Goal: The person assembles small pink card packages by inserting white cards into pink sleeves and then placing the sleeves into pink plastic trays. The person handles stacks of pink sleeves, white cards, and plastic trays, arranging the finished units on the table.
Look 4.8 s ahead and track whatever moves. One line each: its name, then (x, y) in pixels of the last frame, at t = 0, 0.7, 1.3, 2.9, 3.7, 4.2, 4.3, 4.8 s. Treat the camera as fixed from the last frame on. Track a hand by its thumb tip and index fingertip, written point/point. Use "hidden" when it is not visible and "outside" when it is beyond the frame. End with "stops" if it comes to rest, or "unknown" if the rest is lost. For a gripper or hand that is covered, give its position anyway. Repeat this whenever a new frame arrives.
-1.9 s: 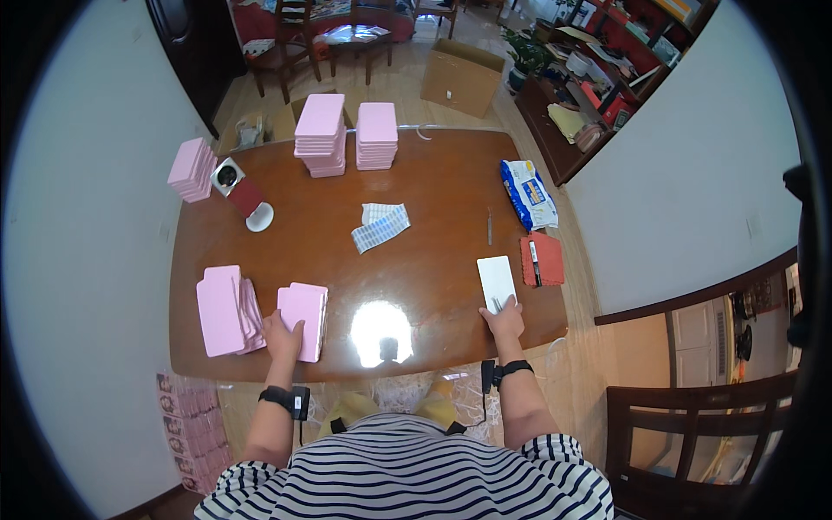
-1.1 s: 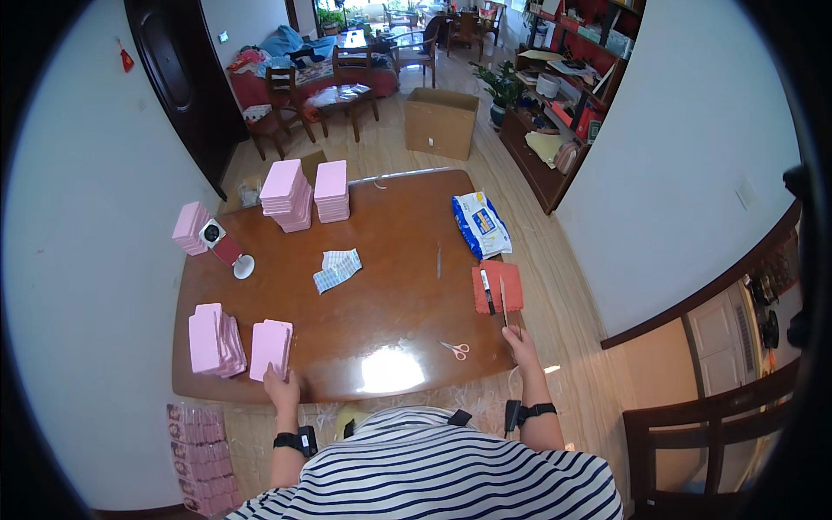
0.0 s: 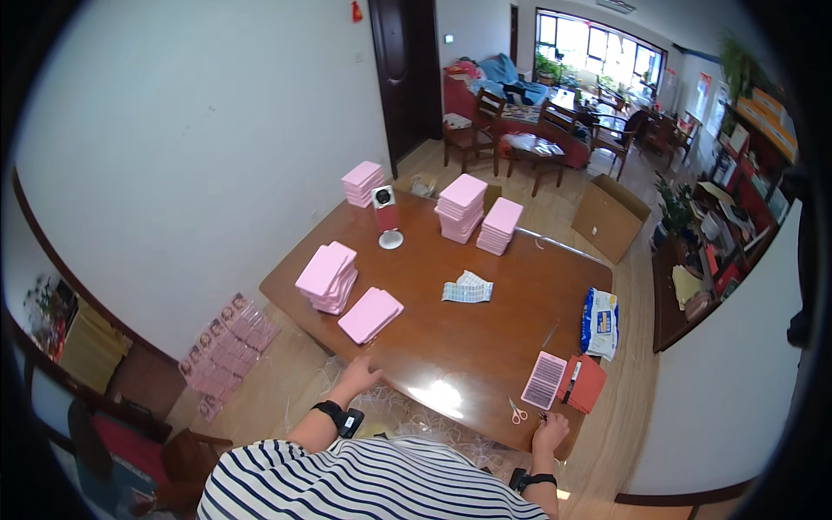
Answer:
blue and white label sheets: (468, 289) (468, 289) (483, 309) hidden hidden hidden hidden hidden
left hand: (378, 372)/(370, 358) (279, 393)/(276, 387) (300, 411)/(296, 406) outside outside unknown
right hand: (543, 419)/(546, 412) (485, 327)/(487, 326) (505, 322)/(506, 318) (276, 419)/(276, 414) outside outside outside outside

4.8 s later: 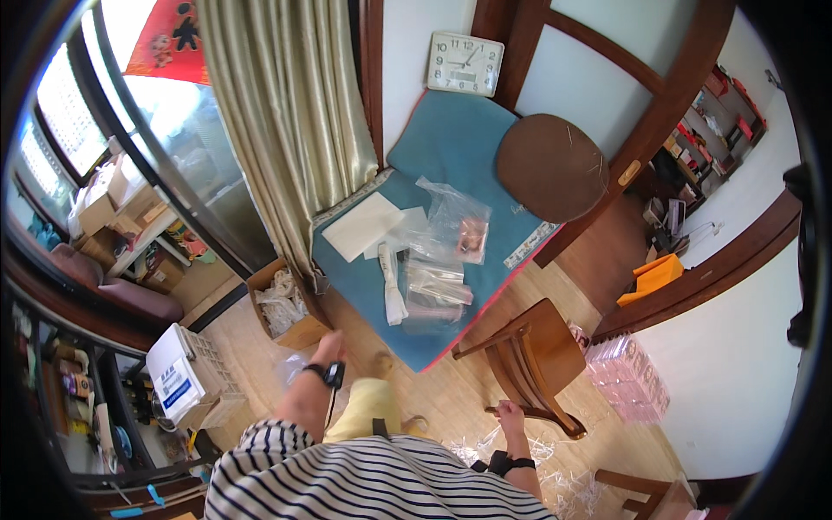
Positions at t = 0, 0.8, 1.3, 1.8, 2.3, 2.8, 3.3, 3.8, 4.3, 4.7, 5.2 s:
clear plastic bag: (455, 225) (460, 216) (451, 230) (522, 471) outside outside outside outside outside (532, 494) (385, 515)
stack of portrait stickers: (472, 237) (472, 237) (423, 252) hidden hidden hidden outside outside outside outside outside
left hand: (341, 332)/(342, 339) (440, 212)/(443, 211) (518, 249)/(536, 253) (509, 463)/(537, 478) outside outside outside (497, 514)/(497, 516) outside (506, 488)/(508, 491) outside
right hand: (500, 404)/(497, 406) (461, 462)/(460, 464) (497, 400)/(497, 401) (503, 467)/(501, 468) outside outside outside unknown

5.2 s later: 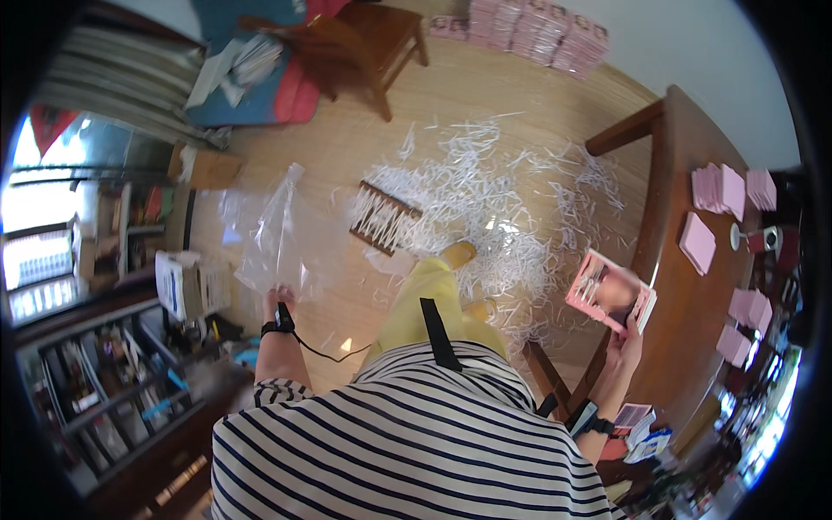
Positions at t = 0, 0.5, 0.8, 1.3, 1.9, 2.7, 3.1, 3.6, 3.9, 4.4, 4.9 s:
clear plastic bag: (286, 243) (271, 338) (275, 337) (275, 337) hidden hidden hidden hidden hidden hidden hidden
stack of portrait stickers: (610, 294) (593, 302) (596, 283) (595, 271) (663, 227) (687, 278) (681, 329) (649, 345) (648, 345) (651, 337) (651, 337)
pink portrait sticker: hidden hidden hidden hidden hidden hidden hidden hidden (621, 346) (630, 344) (685, 323)
left hand: (277, 281)/(278, 282) (291, 374)/(299, 370) (317, 348)/(320, 348) (558, 223)/(571, 241) (632, 232)/(639, 226) (670, 270)/(670, 267) (667, 317)/(664, 314) (671, 278)/(667, 279) (671, 278)/(666, 278) (683, 261)/(699, 263) (716, 315)/(728, 325)
right hand: (631, 318)/(634, 313) (621, 313)/(618, 307) (624, 294)/(621, 288) (631, 271)/(633, 254) (656, 245)/(659, 245) (595, 365)/(585, 369) (658, 338)/(656, 339) (621, 371)/(614, 374) (620, 373)/(618, 374) (624, 373)/(624, 372) (687, 355)/(688, 349)

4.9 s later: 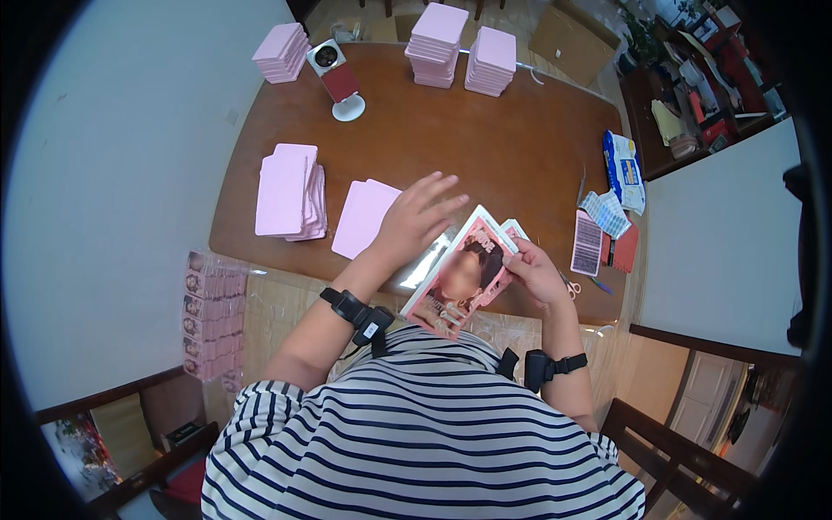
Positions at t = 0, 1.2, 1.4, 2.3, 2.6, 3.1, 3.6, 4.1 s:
pink portrait sticker: (462, 274) (430, 306) (425, 314) (505, 241) (506, 257) (496, 254) (519, 256) (441, 242)
small stack of flat pink cases: (364, 218) (364, 218) (364, 218) (371, 218) (383, 214) (376, 213) (423, 228) (425, 234)
left hand: (446, 224)/(457, 199) (460, 251)/(453, 248) (453, 264)/(447, 262) (353, 238)/(348, 246) (370, 228)/(345, 229) (396, 232)/(369, 180) (417, 244)/(450, 199) (398, 231)/(400, 231)
right hand: (504, 258)/(497, 245) (467, 258)/(468, 248) (463, 269)/(465, 263) (550, 221)/(556, 223) (547, 240)/(553, 240) (536, 242)/(543, 240) (552, 255)/(571, 240) (479, 238)/(495, 220)

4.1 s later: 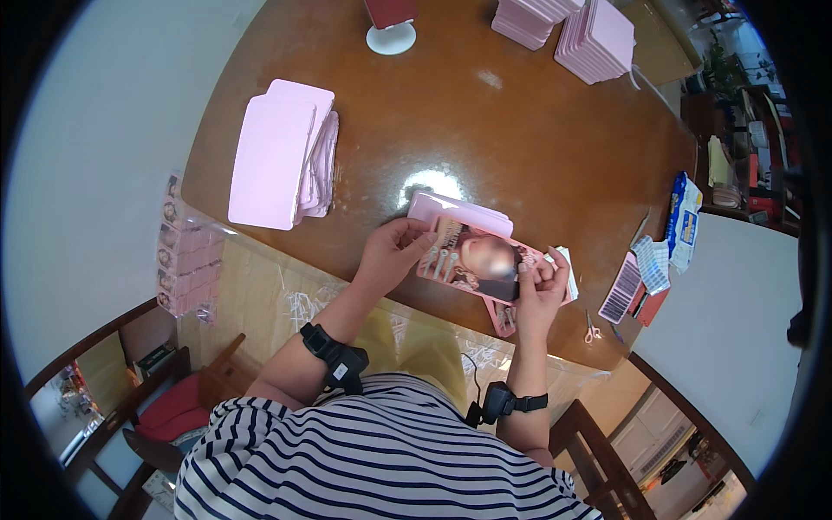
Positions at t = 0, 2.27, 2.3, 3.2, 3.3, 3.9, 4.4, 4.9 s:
pink portrait sticker: (478, 261) (464, 235) (464, 234) (487, 237) (476, 235) (460, 227) stops
left hand: (427, 234)/(429, 231) (416, 212)/(411, 214) (416, 211)/(411, 212) (398, 218)/(400, 204) (400, 221)/(403, 208) (414, 228)/(411, 215) stops
right hand: (525, 267)/(549, 249) (519, 244)/(516, 250) (519, 243)/(516, 248) (530, 252)/(532, 244) (523, 248)/(524, 239) (514, 243)/(514, 234) stops

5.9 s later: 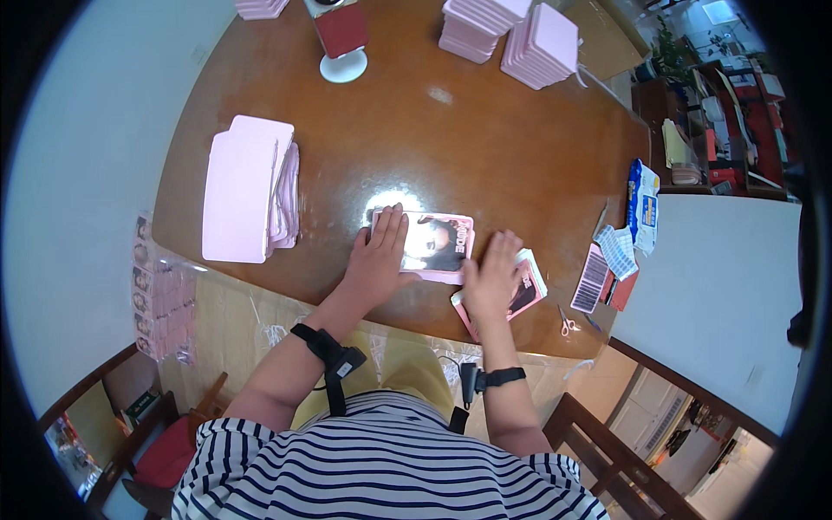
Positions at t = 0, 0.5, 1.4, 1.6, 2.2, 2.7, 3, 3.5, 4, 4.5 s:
pink portrait sticker: (426, 242) (443, 174) (433, 166) stops
pink portrait sticker: hidden (492, 291) (514, 393) (513, 412) (490, 430) (473, 395) (441, 367) (513, 300) (541, 309) (526, 304)
flat pink plastic case: (424, 242) (443, 174) (433, 166) stops
flat pink plastic case: hidden (423, 249) (423, 249) (423, 249) (423, 249) (423, 249) (423, 249) (423, 249) (417, 248) (431, 315)
left hand: (415, 273)/(406, 218) (427, 211)/(433, 152) (526, 352)/(536, 345) (529, 374)/(542, 367) (540, 403)/(536, 389) (504, 359)/(503, 355) (437, 312)/(433, 307) (260, 325)/(258, 323) (392, 240)/(363, 221) (395, 264)/(425, 236)
right hand: (469, 265)/(501, 236) (508, 302)/(510, 315) (553, 380)/(570, 348) (553, 403)/(570, 373) (550, 423)/(557, 413) (525, 394)/(533, 375) (501, 372)/(498, 365) (546, 313)/(559, 292) (561, 333)/(580, 313) (564, 336)/(607, 301)

